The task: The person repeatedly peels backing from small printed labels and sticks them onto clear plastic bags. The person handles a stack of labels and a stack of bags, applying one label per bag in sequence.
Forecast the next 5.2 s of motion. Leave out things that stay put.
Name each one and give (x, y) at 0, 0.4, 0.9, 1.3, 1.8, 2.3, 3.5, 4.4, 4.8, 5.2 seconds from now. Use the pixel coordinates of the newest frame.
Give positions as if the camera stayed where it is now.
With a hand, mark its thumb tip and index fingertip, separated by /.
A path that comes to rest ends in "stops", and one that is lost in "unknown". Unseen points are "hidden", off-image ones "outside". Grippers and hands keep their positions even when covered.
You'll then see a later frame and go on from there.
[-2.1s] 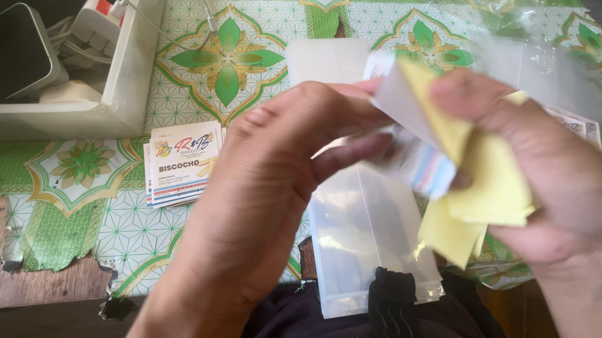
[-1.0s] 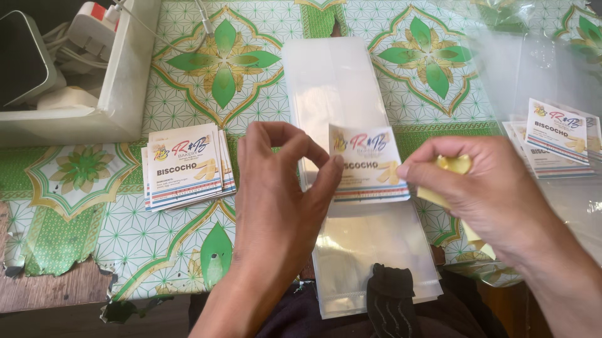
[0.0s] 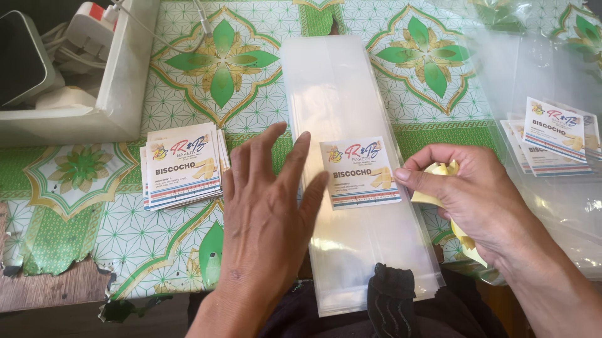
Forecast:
bunch of yellow backing papers: (447, 197) (567, 183) outside (494, 261) (519, 257) (556, 245) (486, 190) (474, 175) (464, 194) (459, 185)
printed Biscocho label: (360, 173) (450, 140) (595, 161) (578, 168) stops
printed Biscocho label: (183, 161) (183, 161) (180, 165) (169, 152) (433, 198) (442, 227) (403, 177) (363, 138) (378, 156) (362, 131)
clear plastic bag: (356, 173) (448, 144) (583, 163) (562, 164) stops
left hand: (319, 180)/(299, 137) (238, 175)/(216, 131) (195, 168)/(185, 164) (156, 117)/(154, 117) (344, 127)/(380, 134) (417, 105)/(422, 117) (382, 120)/(393, 134) (351, 102)/(346, 118) (360, 116)/(341, 129) (372, 134)/(332, 125)
right hand: (399, 174)/(402, 181) (503, 138)/(500, 136) (585, 156)/(584, 158) (420, 193)/(415, 189) (432, 155)/(417, 146) (440, 131)/(432, 120) (418, 128)/(416, 127) (470, 95)/(481, 85) (415, 122)/(406, 140) (416, 121)/(407, 127)

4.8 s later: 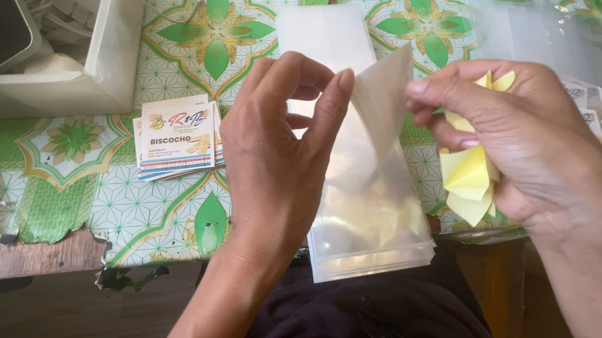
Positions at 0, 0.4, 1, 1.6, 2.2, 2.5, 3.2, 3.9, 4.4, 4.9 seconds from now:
bunch of yellow backing papers: (472, 155) (466, 146) (448, 180) (429, 157) (459, 174) (510, 173) (506, 165) (375, 130) (365, 136) (374, 145)
printed Biscocho label: (384, 103) (366, 89) (366, 160) (361, 156) (376, 151) (422, 137) outside stops
printed Biscocho label: (177, 138) (177, 138) (177, 138) (177, 138) (177, 138) (177, 138) (189, 133) (220, 113) (309, 98) (328, 103)
clear plastic bag: (356, 146) (356, 146) (356, 146) (356, 146) (372, 143) (424, 130) (593, 122) stops
left hand: (364, 65)/(346, 82) (377, 85)/(336, 82) (336, 154)/(316, 164) (333, 146)/(312, 152) (349, 163)/(322, 109) (319, 154)/(303, 101) (214, 169)/(200, 136) (226, 134)/(222, 128) (296, 102)/(293, 96) (241, 141)/(267, 124)
right hand: (421, 81)/(412, 103) (422, 81)/(413, 89) (399, 164)/(402, 175) (388, 155)/(401, 169) (412, 146)/(414, 152) (476, 129)/(468, 124) (458, 130)/(457, 124) (340, 127)/(365, 129) (344, 128)/(363, 129) (355, 138)/(366, 134)

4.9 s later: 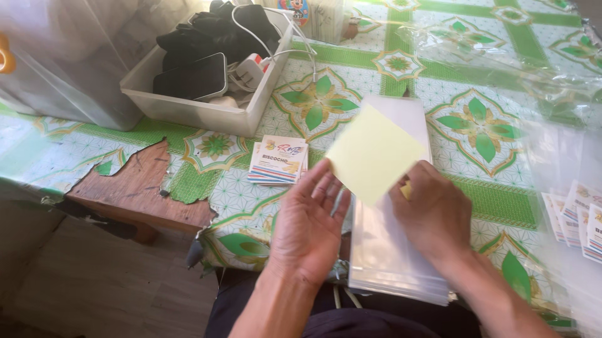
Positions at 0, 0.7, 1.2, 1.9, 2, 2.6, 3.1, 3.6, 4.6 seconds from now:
bunch of yellow backing papers: (405, 190) (466, 210) (461, 222) (464, 210) (462, 209) (460, 213) (507, 253) (533, 255) (501, 215)
printed Biscocho label: (374, 153) (405, 183) (409, 189) (408, 195) (405, 192) (387, 184) (455, 179) (481, 198) (439, 166)
left hand: (316, 164)/(332, 159) (358, 168)/(366, 165) (371, 177)/(370, 174) (371, 189)/(371, 192) (369, 188)/(368, 191) (353, 177)/(357, 177) (399, 163)/(411, 162) (442, 159)/(454, 170) (406, 145)/(413, 161)
right hand: (391, 181)/(401, 181) (450, 203)/(447, 191) (442, 208)/(445, 202) (444, 197)/(445, 191) (446, 200)/(444, 195) (443, 205)/(441, 204) (473, 192)/(468, 185) (470, 183)/(469, 165) (448, 169)/(447, 164)

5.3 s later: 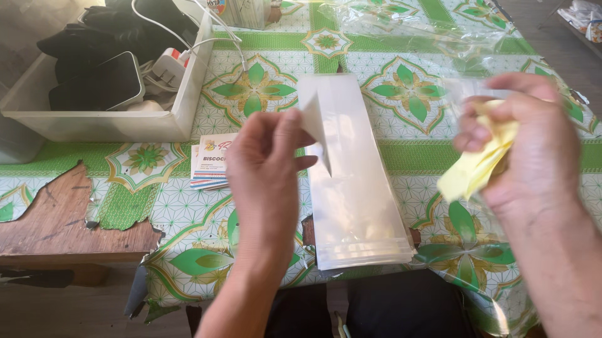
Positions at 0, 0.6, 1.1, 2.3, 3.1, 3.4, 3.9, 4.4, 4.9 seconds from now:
bunch of yellow backing papers: (480, 155) (427, 182) (401, 163) (469, 160) (376, 168) (397, 170) (406, 173) (407, 158) (406, 169)
printed Biscocho label: (317, 130) (361, 146) (354, 158) (408, 137) (471, 143) stops
printed Biscocho label: (214, 158) (214, 158) (214, 158) (214, 158) (318, 130) (357, 142) (363, 153) (364, 160) (365, 162)
clear plastic bag: (352, 169) (352, 169) (352, 169) (415, 141) (472, 148) stops
left hand: (296, 115)/(305, 127) (338, 140)/(325, 149) (332, 153)/(320, 160) (259, 181)/(240, 150) (289, 123)/(292, 130) (324, 133)/(339, 136) (340, 140)/(346, 142) (346, 137)/(351, 140) (345, 141)/(349, 146)
right hand: (475, 104)/(483, 92) (388, 145)/(388, 152) (372, 159)/(379, 168) (440, 136)/(440, 140) (332, 145)/(331, 143) (351, 139)/(346, 140) (354, 147)/(352, 147) (358, 146)/(356, 142) (363, 150)/(360, 147)

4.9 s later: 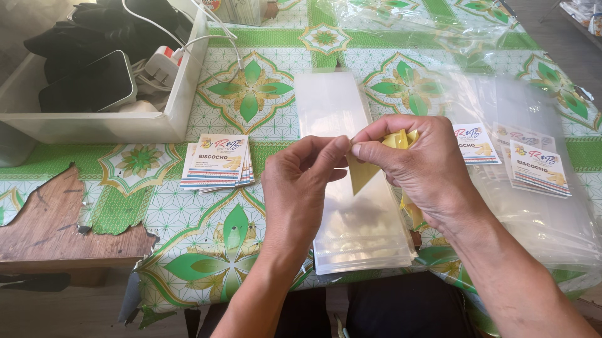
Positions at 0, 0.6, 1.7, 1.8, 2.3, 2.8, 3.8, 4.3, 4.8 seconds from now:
bunch of yellow backing papers: (404, 169) (408, 158) (409, 193) (409, 192) (394, 190) (389, 185) (569, 197) (445, 196) (403, 186)
printed Biscocho label: (362, 161) (345, 142) (343, 128) (341, 127) (337, 154) (337, 156) (478, 153) stops
printed Biscocho label: (217, 159) (217, 159) (217, 159) (217, 159) (217, 159) (217, 159) (223, 157) (225, 138) (354, 154)
clear plastic bag: (349, 171) (349, 171) (349, 171) (349, 171) (349, 171) (349, 171) (480, 158) stops
left hand: (341, 140)/(345, 146) (301, 135)/(313, 145) (305, 125)/(301, 137) (311, 127)/(310, 141) (312, 153)/(301, 158) (315, 156)/(303, 160) (246, 183)/(236, 162) (228, 143)/(225, 146) (317, 135)/(331, 140)
right hand: (359, 149)/(357, 146) (418, 127)/(433, 124) (378, 142)/(375, 142) (377, 140)/(375, 140) (363, 163)/(366, 173) (361, 164)/(368, 173) (516, 155)/(525, 150) (408, 154)/(409, 150) (350, 141)/(346, 140)

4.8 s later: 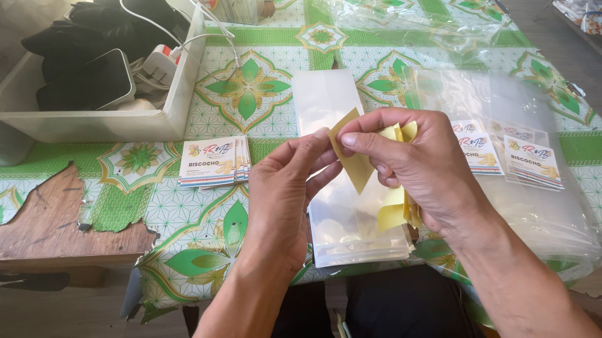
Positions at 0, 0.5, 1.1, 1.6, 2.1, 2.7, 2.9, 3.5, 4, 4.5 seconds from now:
bunch of yellow backing papers: (400, 183) (404, 184) (407, 185) (419, 185) (423, 181) (430, 177) (428, 177) (424, 174) (438, 135) (439, 185)
printed Biscocho label: (351, 150) (359, 163) (356, 160) (365, 161) (370, 161) (376, 163) (378, 163) (341, 118) (320, 116) (373, 123)
left hand: (315, 133)/(329, 139) (330, 133)/(341, 140) (339, 134)/(342, 138) (350, 133)/(351, 140) (355, 132)/(354, 138) (360, 129)/(359, 137) (359, 130)/(359, 139) (323, 113)/(333, 121) (287, 115)/(299, 124) (361, 127)/(345, 130)
right hand: (348, 138)/(344, 138) (348, 142)/(346, 141) (352, 145)/(351, 141) (359, 144)/(357, 138) (365, 143)/(365, 138) (374, 141)/(372, 138) (372, 141)/(371, 137) (384, 124)/(387, 126) (454, 102)/(473, 96) (400, 125)/(399, 138)

